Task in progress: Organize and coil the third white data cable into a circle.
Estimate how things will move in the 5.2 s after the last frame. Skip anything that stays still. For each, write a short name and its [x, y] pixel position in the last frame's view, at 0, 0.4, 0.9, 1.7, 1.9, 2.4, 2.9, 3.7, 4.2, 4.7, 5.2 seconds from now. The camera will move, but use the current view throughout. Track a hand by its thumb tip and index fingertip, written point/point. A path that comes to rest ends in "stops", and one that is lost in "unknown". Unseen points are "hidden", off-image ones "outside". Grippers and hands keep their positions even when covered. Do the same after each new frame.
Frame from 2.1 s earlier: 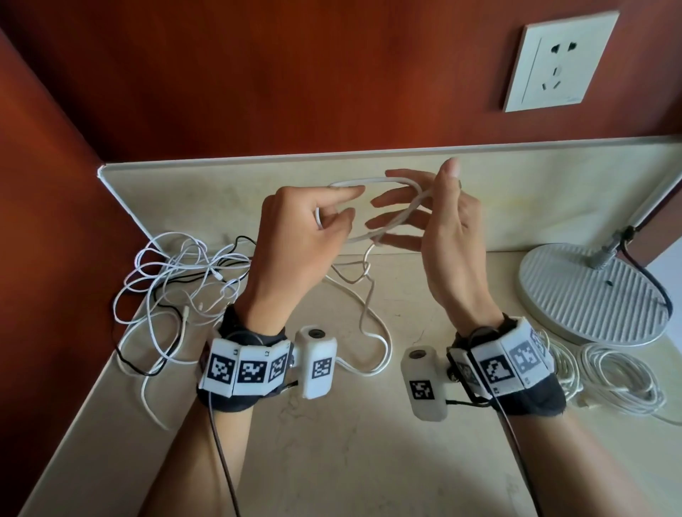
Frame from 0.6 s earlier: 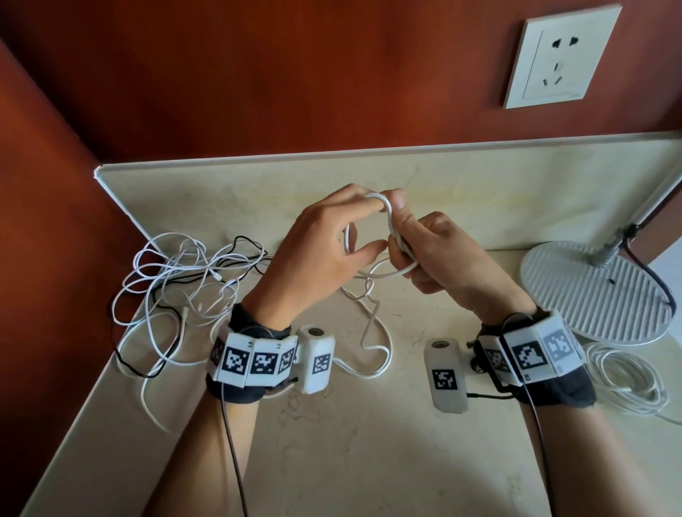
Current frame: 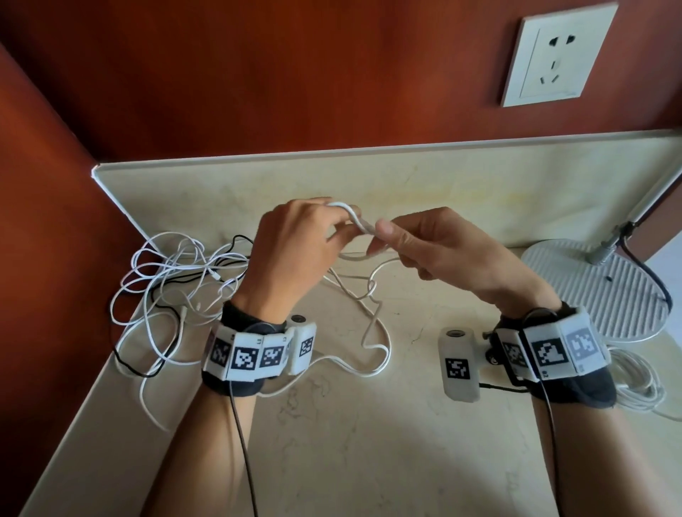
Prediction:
white data cable: [362, 226] [372, 214] [379, 256] [317, 221] [318, 222] [374, 268] [355, 242] [305, 216] [312, 250] [366, 282] [367, 269]
left hand: [365, 223]/[363, 221] [361, 216]/[353, 208] [368, 249]/[365, 253] [307, 235]/[300, 194] [306, 233]/[298, 201] [371, 255]/[378, 233] [335, 244]/[354, 238] [317, 209]/[298, 210] [337, 208]/[376, 231] [389, 295]/[357, 296] [398, 295]/[380, 263]
right hand: [378, 219]/[372, 257] [400, 211]/[408, 240] [389, 227]/[406, 252] [386, 210]/[398, 243] [387, 219]/[411, 246] [364, 224]/[370, 235] [392, 216]/[406, 242] [345, 249]/[331, 266] [350, 269]/[397, 298] [382, 254]/[371, 276] [415, 207]/[395, 223]

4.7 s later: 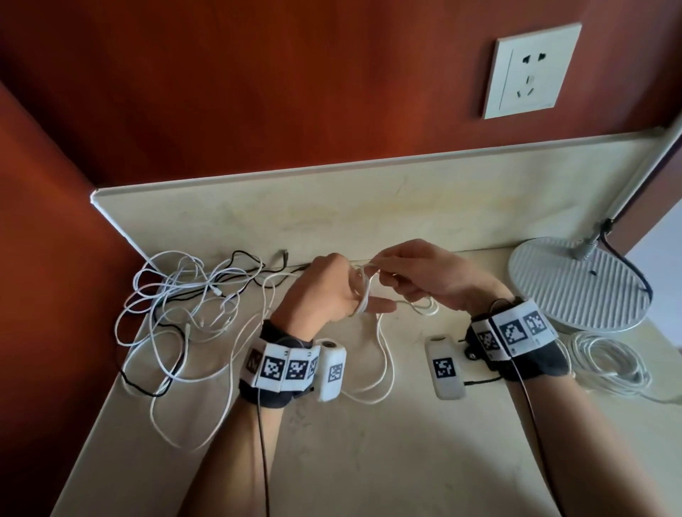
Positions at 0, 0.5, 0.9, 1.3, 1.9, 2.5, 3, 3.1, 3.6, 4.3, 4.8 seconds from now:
white data cable: [365, 290] [367, 278] [369, 279] [319, 246] [355, 287] [355, 287] [335, 256] [331, 249] [298, 257] [372, 311] [359, 284]
left hand: [389, 301]/[358, 304] [397, 301]/[378, 271] [403, 299]/[364, 289] [339, 217]/[350, 244] [387, 297]/[378, 303] [377, 295]/[346, 297] [350, 241]/[336, 277] [352, 226]/[346, 265] [312, 213]/[355, 245] [386, 338]/[366, 335] [360, 271]/[346, 294]
right hand: [379, 263]/[370, 284] [408, 217]/[390, 233] [387, 223]/[368, 244] [328, 263]/[361, 306] [361, 275]/[406, 283] [365, 259]/[365, 285] [338, 261]/[365, 299] [332, 266]/[370, 309] [354, 296]/[378, 322] [367, 258]/[373, 287] [368, 261]/[373, 288]

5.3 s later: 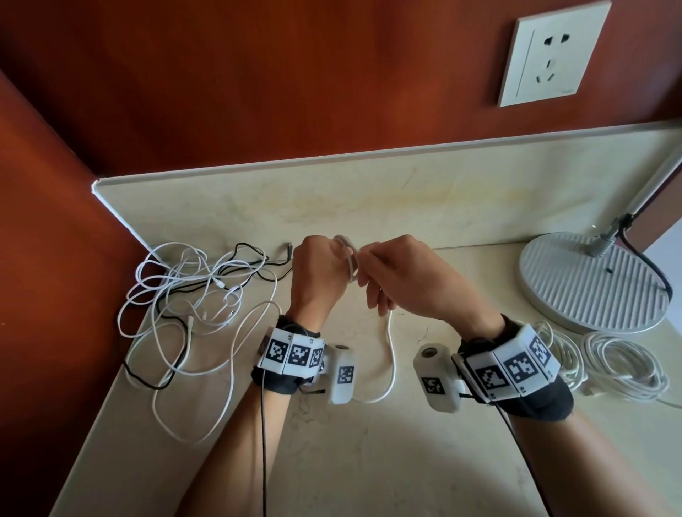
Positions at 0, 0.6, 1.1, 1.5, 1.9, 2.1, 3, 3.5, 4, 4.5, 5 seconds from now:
white data cable: [350, 258] [329, 262] [359, 292] [380, 306] [381, 306] [382, 295] [356, 255] [297, 232] [359, 285] [384, 323] [347, 254]
left hand: [359, 241]/[348, 276] [352, 225]/[374, 263] [371, 292]/[382, 283] [391, 319]/[391, 319] [397, 322]/[384, 326] [385, 289]/[364, 297] [357, 256]/[358, 265] [296, 197]/[320, 215] [371, 294]/[378, 276] [380, 330]/[374, 338] [365, 239]/[342, 280]
right hand: [369, 257]/[369, 290] [338, 286]/[394, 295] [379, 297]/[383, 300] [382, 281]/[378, 275] [395, 267]/[374, 270] [389, 262]/[373, 261] [358, 244]/[368, 238] [348, 260]/[380, 296] [373, 281]/[421, 286] [388, 291]/[411, 294] [358, 264]/[365, 289]

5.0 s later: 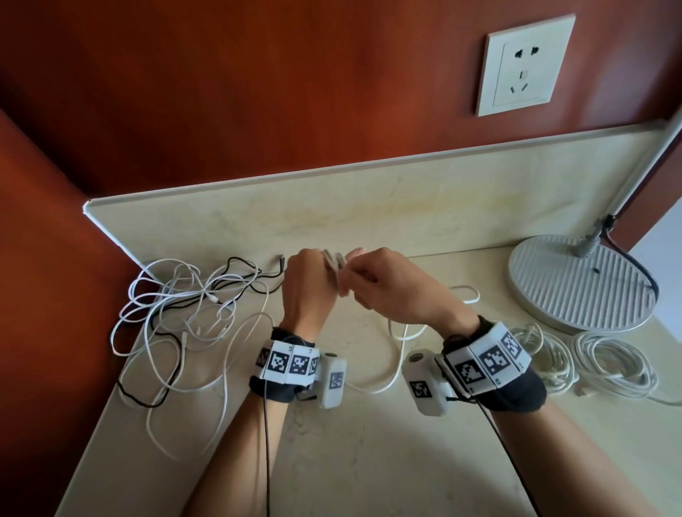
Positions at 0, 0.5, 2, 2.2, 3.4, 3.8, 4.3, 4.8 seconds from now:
white data cable: [336, 264] [320, 255] [390, 301] [395, 305] [298, 257] [307, 266] [366, 294] [377, 308]
left hand: [354, 249]/[333, 290] [333, 223]/[351, 247] [391, 300]/[378, 305] [397, 299]/[376, 303] [311, 205]/[338, 251] [313, 218]/[335, 268] [378, 299]/[369, 291] [374, 303]/[370, 311]
right hand: [347, 274]/[354, 299] [332, 276]/[362, 320] [383, 264]/[396, 255] [374, 261]/[392, 252] [307, 278]/[368, 313] [341, 282]/[372, 292] [374, 274]/[401, 277] [377, 274]/[395, 273]

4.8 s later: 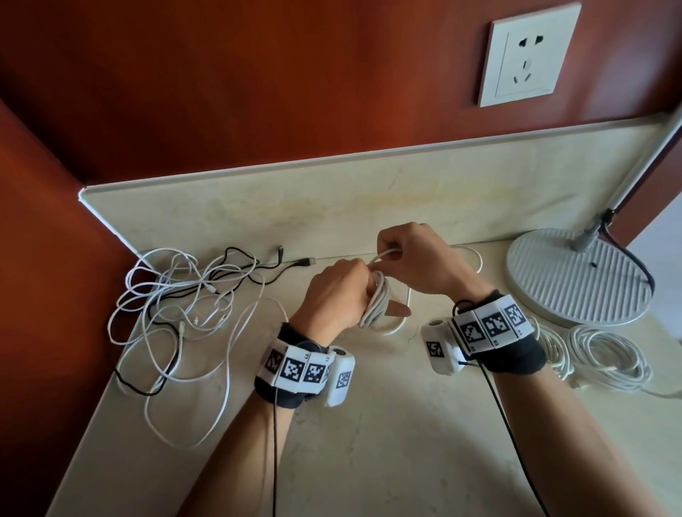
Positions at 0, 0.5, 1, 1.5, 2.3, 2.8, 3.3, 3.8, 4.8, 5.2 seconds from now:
white data cable: [375, 300] [353, 269] [315, 250] [311, 263] [373, 311] [371, 290] [325, 254] [312, 245] [293, 249] [341, 282]
left hand: [371, 295]/[368, 303] [347, 249]/[335, 271] [338, 222]/[307, 265] [333, 220]/[348, 273] [393, 319]/[371, 328] [367, 274]/[354, 286] [353, 232]/[331, 264] [329, 230]/[339, 240] [305, 190]/[333, 245] [367, 280]/[358, 282]
right hand: [375, 266]/[393, 265] [362, 240]/[376, 266] [337, 256]/[337, 286] [330, 288]/[386, 287] [382, 285]/[379, 290] [393, 251]/[371, 256] [355, 263]/[351, 289] [355, 219]/[375, 267] [316, 282]/[372, 293] [353, 292]/[364, 295]

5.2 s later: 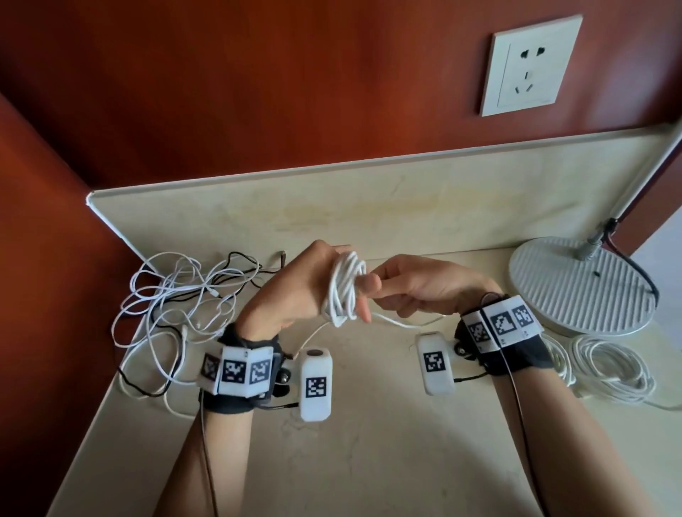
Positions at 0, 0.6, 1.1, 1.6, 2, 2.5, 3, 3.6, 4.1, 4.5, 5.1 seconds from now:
white data cable: [343, 288] [357, 281] [289, 240] [321, 269] [362, 295] [368, 301] [315, 244] [333, 277] [350, 288] [373, 293] [309, 241]
left hand: [369, 287]/[360, 288] [373, 272]/[347, 282] [298, 205]/[311, 233] [359, 246]/[355, 279] unknown
right hand: [354, 299]/[366, 301] [392, 256]/[369, 249] [309, 264]/[345, 318] [347, 287]/[373, 285] [376, 266]/[391, 282] [387, 268]/[371, 268] [327, 255]/[344, 297] [344, 318]/[390, 309] [368, 288]/[406, 286] [384, 258]/[374, 274] [337, 258]/[338, 272]

